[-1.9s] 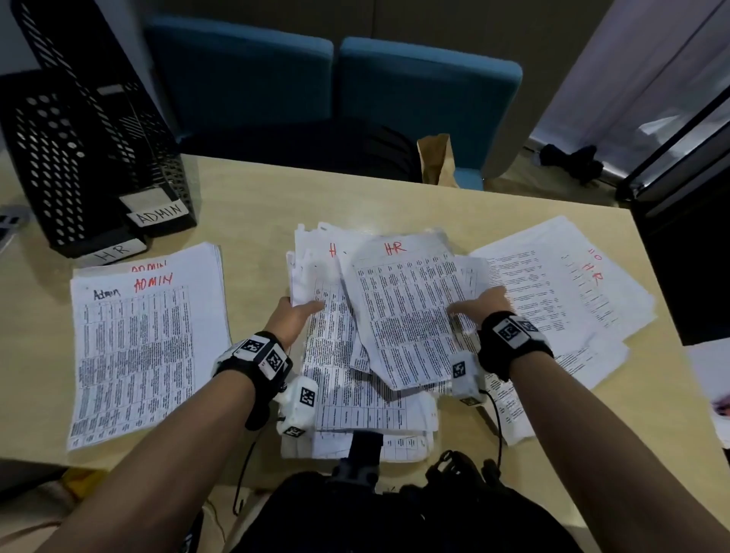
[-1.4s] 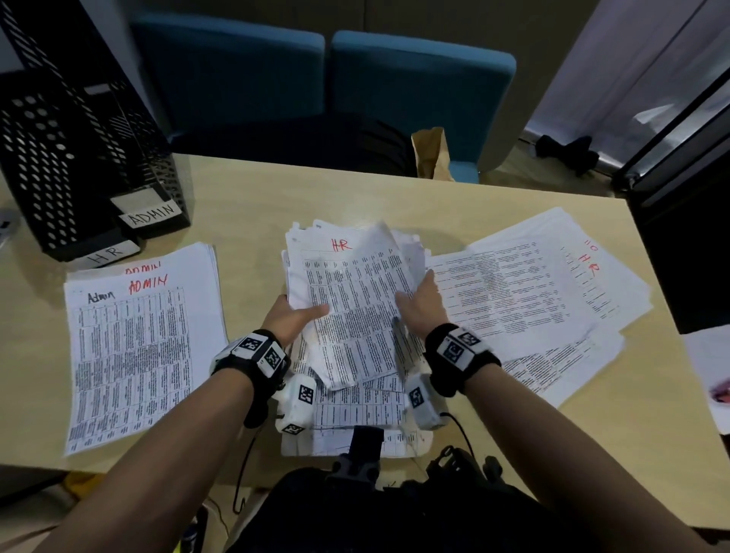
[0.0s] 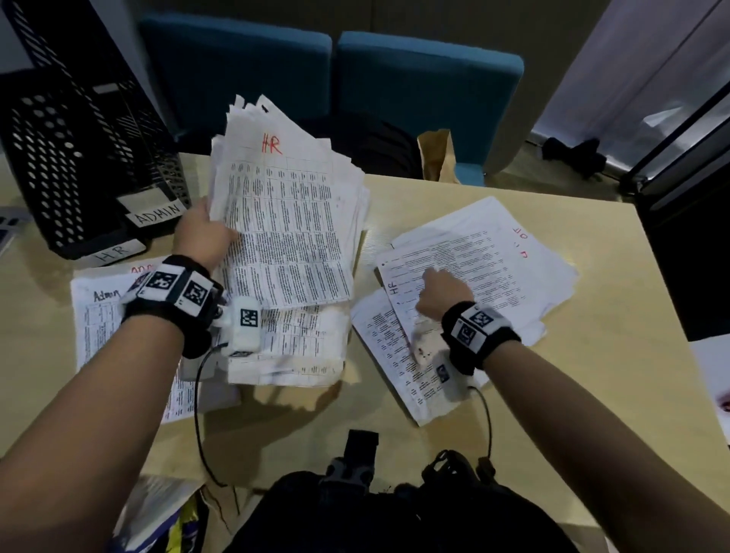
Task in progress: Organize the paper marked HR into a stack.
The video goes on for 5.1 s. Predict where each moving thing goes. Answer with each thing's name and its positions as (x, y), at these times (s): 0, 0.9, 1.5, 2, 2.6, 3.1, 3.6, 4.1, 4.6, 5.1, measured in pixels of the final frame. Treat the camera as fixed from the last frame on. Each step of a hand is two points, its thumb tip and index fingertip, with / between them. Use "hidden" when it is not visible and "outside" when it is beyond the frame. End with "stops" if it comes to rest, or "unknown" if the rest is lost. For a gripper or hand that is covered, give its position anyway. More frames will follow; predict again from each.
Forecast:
thick stack of HR papers: (287, 251) (282, 273) (306, 267) (314, 274) (310, 272) (310, 279) (334, 315) (328, 335) (343, 322) (350, 323)
small bunch of loose HR sheets: (462, 296) (451, 306) (457, 306) (458, 314) (466, 299) (456, 281) (442, 206) (353, 269) hidden hidden
left hand: (235, 233)/(229, 202) (231, 254)/(222, 228) (249, 231)/(256, 217) (256, 237)/(260, 226) (254, 235)/(260, 218) (257, 246)/(258, 232) (283, 299)/(279, 285) (271, 260)/(298, 286) (317, 281)/(291, 292) (301, 315)/(280, 308)
right hand: (424, 303)/(427, 282) (413, 243)/(408, 245) (503, 323)/(496, 323) (504, 343)/(509, 346) (521, 309)/(573, 324) (483, 305)/(497, 298) (503, 202)/(504, 174) (400, 237)/(414, 224) (368, 288)/(407, 268) (470, 252)/(518, 267)

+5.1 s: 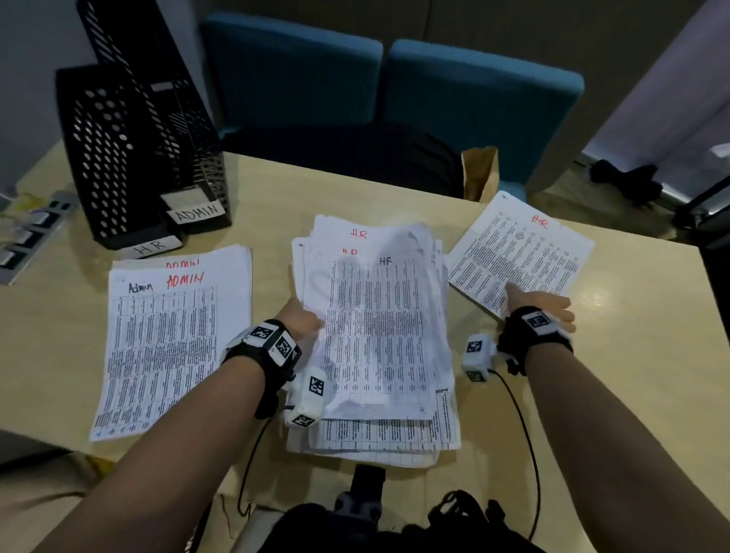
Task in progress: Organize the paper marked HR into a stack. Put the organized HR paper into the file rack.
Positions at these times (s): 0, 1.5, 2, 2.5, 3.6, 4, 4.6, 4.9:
thick stack of HR papers: (372, 340) (390, 312) (446, 185) (424, 256) (396, 264) (388, 274) (417, 211) (401, 254)
left hand: (324, 326)/(303, 315) (359, 304)/(347, 292) (369, 238)/(362, 213) (367, 267)/(354, 239) (360, 255)/(355, 230) (356, 251)/(351, 232) (303, 203)/(295, 191) (327, 241)/(318, 220)
right hand: (508, 283)/(560, 305) (433, 305)/(475, 300) (494, 240)/(498, 214) (470, 258)/(509, 231) (411, 199)/(402, 117) (404, 218)/(379, 160) (508, 199)/(505, 185) (459, 266)/(470, 243)

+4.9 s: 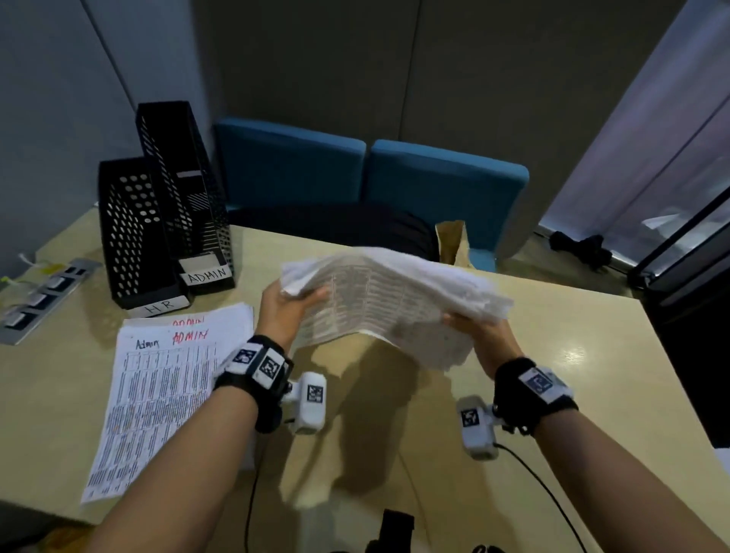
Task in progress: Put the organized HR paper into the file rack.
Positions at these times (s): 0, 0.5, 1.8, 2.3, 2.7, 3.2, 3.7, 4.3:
thick stack of HR papers: (390, 303) (378, 304) (382, 314) (387, 315) (383, 313) (375, 313) stops
left hand: (328, 294)/(321, 277) (336, 303)/(322, 278) (412, 264)/(398, 267) (426, 282)/(437, 243) (392, 308)/(399, 248) (379, 302)/(372, 251) stops
right hand: (439, 312)/(447, 294) (439, 308)/(468, 264) (434, 309)/(438, 284) (439, 306)/(444, 284) (443, 290)/(476, 256) (431, 274)/(427, 274) (445, 263)/(439, 262) (458, 273)/(447, 277)

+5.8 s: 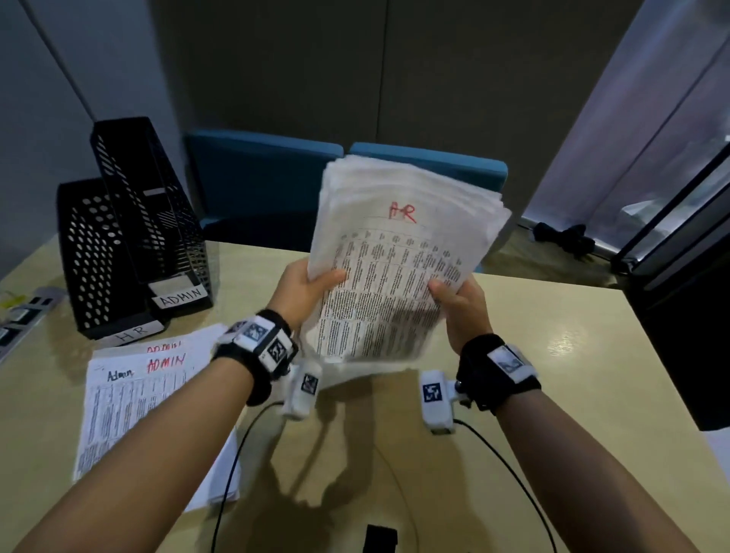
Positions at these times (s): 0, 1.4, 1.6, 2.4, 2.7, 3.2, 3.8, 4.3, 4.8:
thick stack of HR papers: (394, 265) (328, 316) (336, 313) (355, 285) (356, 295) (330, 282) outside outside outside
left hand: (344, 272)/(346, 262) (331, 282)/(326, 260) (330, 283)/(325, 263) (319, 275)/(315, 262) (328, 304)/(301, 279) (296, 305)/(293, 289) (88, 220)/(98, 209) (3, 146)/(8, 146) (63, 187)/(70, 186)
right hand: (429, 283)/(431, 265) (327, 282)/(295, 229) (393, 261)/(398, 199) (397, 278)/(403, 257) (399, 285)/(432, 272) (391, 303)/(389, 299) (210, 234)/(208, 224) (91, 227)/(102, 225) (130, 267)/(132, 276)

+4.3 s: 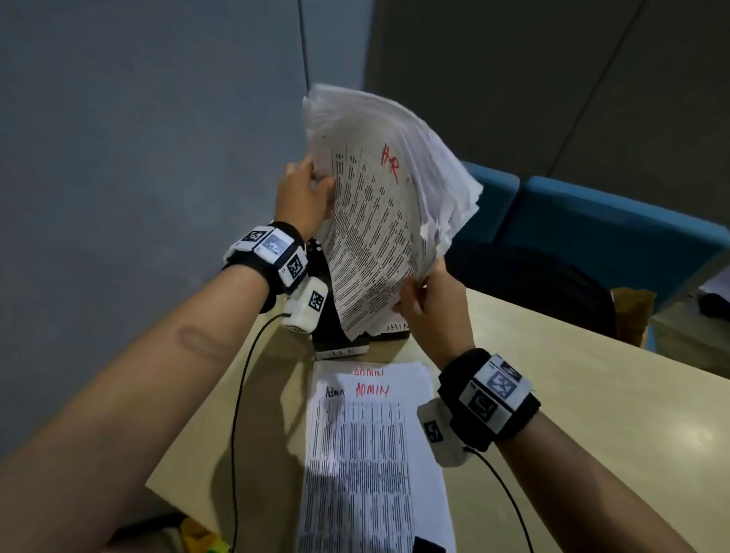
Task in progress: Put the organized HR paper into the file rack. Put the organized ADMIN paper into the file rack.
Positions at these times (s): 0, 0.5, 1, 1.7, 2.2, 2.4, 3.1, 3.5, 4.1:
thick stack of HR papers: (382, 211) (352, 219) (336, 229) (315, 264) (291, 285) stops
stack of ADMIN papers: (374, 468) (374, 468) (374, 468) (374, 468) (374, 463) (373, 462) (405, 332) (457, 190) (421, 210)
left hand: (329, 176)/(331, 176) (335, 209)/(334, 207) (329, 220)/(322, 214) (331, 279)/(332, 245) (314, 389)/(300, 389) (337, 410)/(332, 409) (355, 292)/(362, 272) (410, 111)/(400, 114) (400, 153)/(410, 145)
right hand: (410, 276)/(411, 272) (387, 302)/(385, 310) (371, 300)/(372, 301) (381, 345)/(391, 341) (423, 413)/(437, 416) (412, 420)/(431, 419) (466, 315)/(458, 305) (526, 227)/(520, 220) (459, 257)/(460, 241)

